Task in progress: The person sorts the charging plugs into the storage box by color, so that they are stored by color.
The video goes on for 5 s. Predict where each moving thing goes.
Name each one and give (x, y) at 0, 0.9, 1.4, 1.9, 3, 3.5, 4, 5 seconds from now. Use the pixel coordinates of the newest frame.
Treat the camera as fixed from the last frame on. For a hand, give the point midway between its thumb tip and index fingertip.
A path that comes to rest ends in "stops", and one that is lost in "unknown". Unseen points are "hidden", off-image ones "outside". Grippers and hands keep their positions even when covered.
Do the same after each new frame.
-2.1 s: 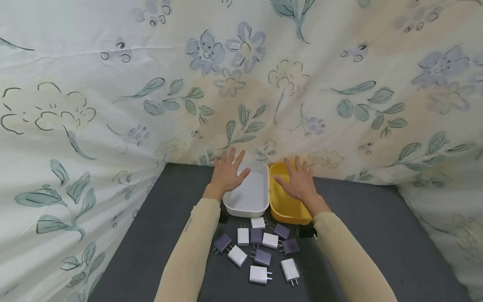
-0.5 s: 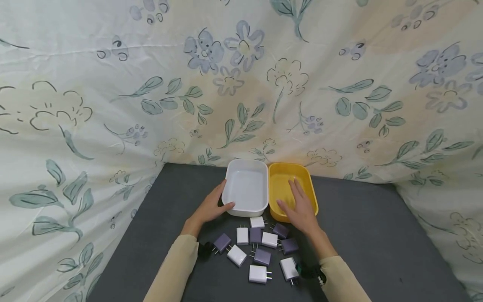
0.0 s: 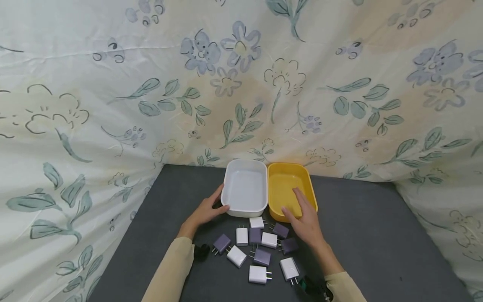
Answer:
purple charging plug: (289, 245) (289, 245) (289, 244) (289, 245) (288, 231) (286, 219) (286, 208) (284, 200)
right hand: (290, 198) (295, 228) (292, 243) (293, 246) (292, 232) (290, 220) (290, 209) (288, 200)

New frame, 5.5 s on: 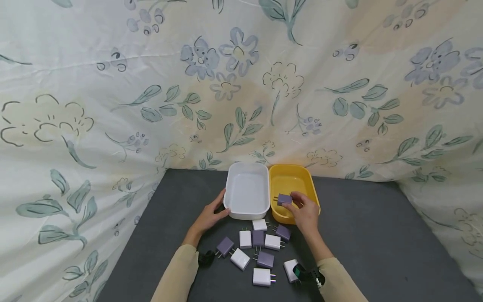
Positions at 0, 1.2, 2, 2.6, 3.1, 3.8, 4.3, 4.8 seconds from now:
purple charging plug: (285, 200) (291, 212) stops
right hand: (289, 199) (294, 202) (294, 216) (290, 224) (290, 231) (289, 235) (291, 233) (289, 230)

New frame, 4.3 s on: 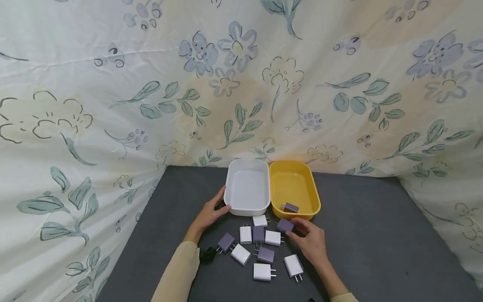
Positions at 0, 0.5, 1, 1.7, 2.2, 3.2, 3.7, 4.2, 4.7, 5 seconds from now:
purple charging plug: (285, 226) (283, 223) (287, 212) (289, 203) (289, 197) (280, 193) stops
right hand: (291, 229) (290, 226) (294, 217) (295, 205) (295, 197) (301, 196) (296, 200) (294, 205) (289, 212) (286, 217)

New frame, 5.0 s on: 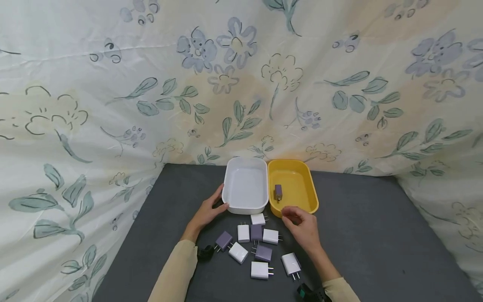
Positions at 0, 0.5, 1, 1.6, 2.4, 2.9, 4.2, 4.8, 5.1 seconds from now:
white charging plug: (270, 236) (270, 236) (270, 236) (270, 236) (269, 228) (266, 217) (257, 201) (250, 196) (247, 195)
right hand: (285, 216) (277, 228) (275, 235) (276, 237) (276, 229) (271, 219) (262, 202) (254, 196) (252, 196)

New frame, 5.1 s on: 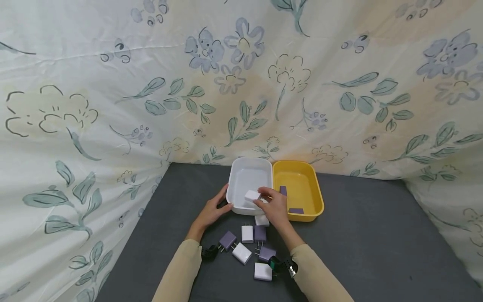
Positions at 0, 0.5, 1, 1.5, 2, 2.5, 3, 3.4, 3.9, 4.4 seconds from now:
white charging plug: (252, 195) (255, 205) stops
right hand: (257, 196) (257, 191) (261, 196) (263, 201) (263, 208) (266, 214) (267, 219) (267, 219) stops

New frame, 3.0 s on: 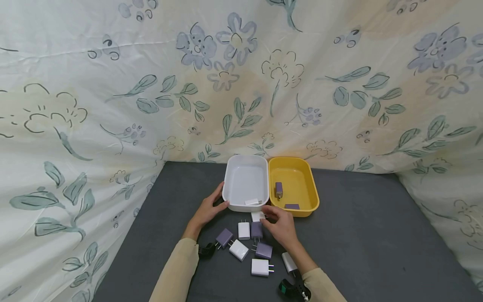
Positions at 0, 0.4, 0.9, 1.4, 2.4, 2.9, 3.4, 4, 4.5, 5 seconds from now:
white charging plug: (257, 216) (258, 217) (258, 217) (258, 217) (259, 218) (261, 217) (261, 216) (258, 213) (256, 202) (256, 193)
right hand: (263, 215) (263, 216) (265, 219) (265, 219) (265, 220) (267, 220) (268, 219) (266, 215) (262, 205) (262, 194)

